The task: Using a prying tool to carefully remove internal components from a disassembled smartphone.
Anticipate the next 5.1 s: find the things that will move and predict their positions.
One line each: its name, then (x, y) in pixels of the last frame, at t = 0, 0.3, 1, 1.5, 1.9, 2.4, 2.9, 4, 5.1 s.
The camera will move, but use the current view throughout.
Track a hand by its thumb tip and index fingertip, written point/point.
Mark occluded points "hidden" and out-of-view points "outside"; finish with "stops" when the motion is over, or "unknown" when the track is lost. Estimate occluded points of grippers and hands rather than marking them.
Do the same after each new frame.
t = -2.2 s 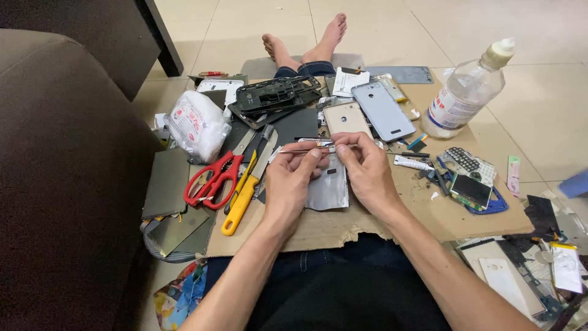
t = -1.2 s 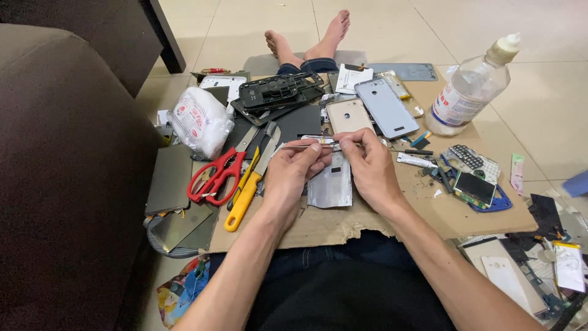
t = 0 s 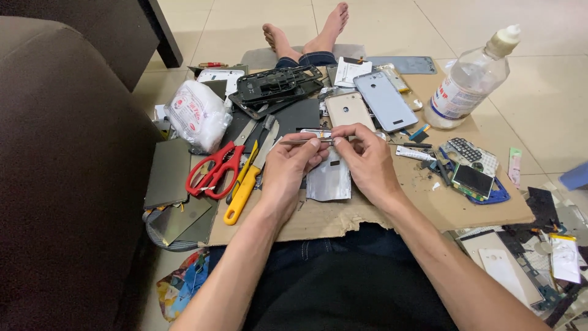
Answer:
thin metal prying tool: (306, 141) (307, 142) (307, 144) (307, 144) (303, 141) (300, 137) (306, 160) (316, 158) (315, 156)
silver phone chassis plate: (328, 170) (328, 171) (328, 172) (329, 171) (327, 168) (335, 160) stops
left hand: (317, 141)/(315, 135) (318, 144)/(317, 137) (318, 144)/(318, 138) (318, 143)/(316, 138) (313, 139)/(313, 136) (311, 131)/(313, 132) (317, 176)/(322, 171) (321, 176)/(323, 175) (321, 172)/(321, 177)
right hand: (337, 143)/(331, 138) (342, 138)/(336, 140) (339, 142)/(334, 145) (339, 145)/(335, 145) (349, 147)/(338, 130) (333, 156)/(336, 109) (340, 159)/(334, 108) (337, 159)/(332, 108) (336, 161)/(330, 110)

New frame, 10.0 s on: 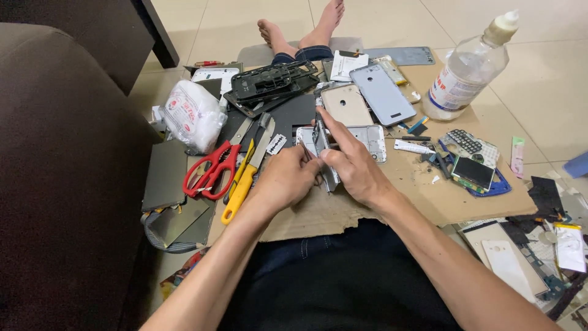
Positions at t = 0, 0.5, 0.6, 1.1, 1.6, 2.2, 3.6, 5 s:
thin metal prying tool: (307, 154) (298, 143) (307, 154) (303, 139) (302, 136) (304, 142) stops
left hand: (321, 168)/(314, 176) (311, 160)/(311, 161) (316, 167)/(318, 166) (313, 155)/(314, 155) (312, 152)/(314, 157) (314, 152)/(313, 156) (313, 158)/(314, 164) (312, 155)/(315, 163)

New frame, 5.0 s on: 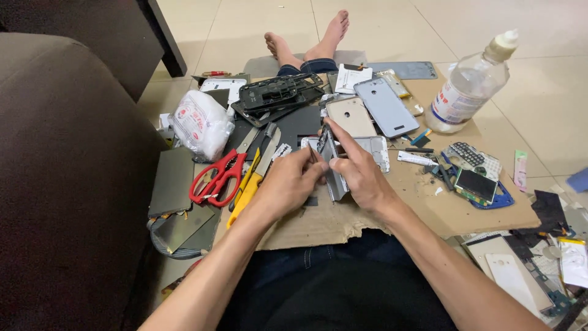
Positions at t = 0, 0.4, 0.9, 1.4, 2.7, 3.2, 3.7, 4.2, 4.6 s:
thin metal prying tool: (313, 155) (313, 155) (310, 155) (313, 157) (317, 158) (322, 171) (316, 166) (316, 164) (303, 154)
left hand: (319, 164)/(322, 173) (320, 168)/(321, 171) (319, 167)/(322, 170) (317, 166)/(319, 170) (326, 172)/(323, 181) (328, 184)/(327, 194) (323, 176)/(324, 185) (324, 177)/(322, 187) (316, 168)/(318, 172)

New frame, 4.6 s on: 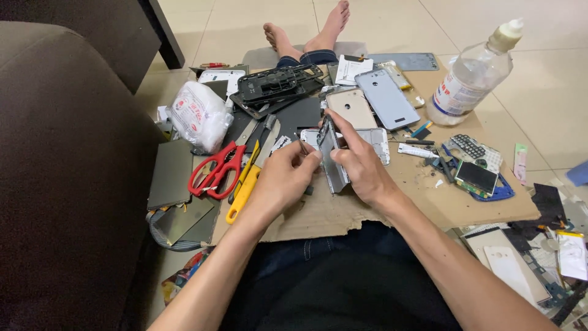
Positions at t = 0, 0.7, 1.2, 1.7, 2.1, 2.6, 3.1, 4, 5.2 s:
thin metal prying tool: (302, 145) (313, 177) (313, 177) (309, 177) (306, 178) (292, 163) (298, 156) (294, 148) (283, 145)
left hand: (316, 160)/(318, 163) (324, 188)/(329, 177) (322, 187)/(329, 179) (320, 189)/(325, 182) (318, 192)/(321, 185) (299, 175)/(305, 166) (308, 167)/(311, 158) (307, 151)/(308, 143) (293, 132)/(295, 141)

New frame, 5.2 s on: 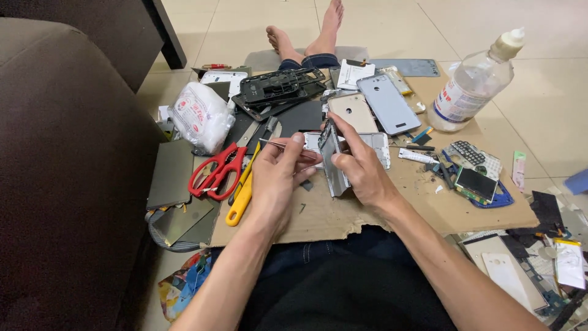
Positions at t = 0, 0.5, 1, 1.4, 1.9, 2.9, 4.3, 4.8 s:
thin metal prying tool: (287, 148) (303, 146) (300, 160) (307, 147) (317, 142) (315, 142) (309, 141) (309, 143)
silver phone chassis plate: (333, 159) (334, 160) (343, 157) stops
left hand: (298, 135)/(298, 144) (318, 146)/(317, 149) (308, 164)/(310, 156) (316, 155)/(319, 144) (317, 155)/(328, 148) (321, 147)/(323, 142) (316, 146)/(321, 146) (317, 149)/(323, 151)
right hand: (332, 160)/(329, 113) (334, 159)/(330, 113) (347, 160)/(339, 111) (347, 158)/(337, 113) (346, 159)/(335, 115) (345, 155)/(332, 112) stops

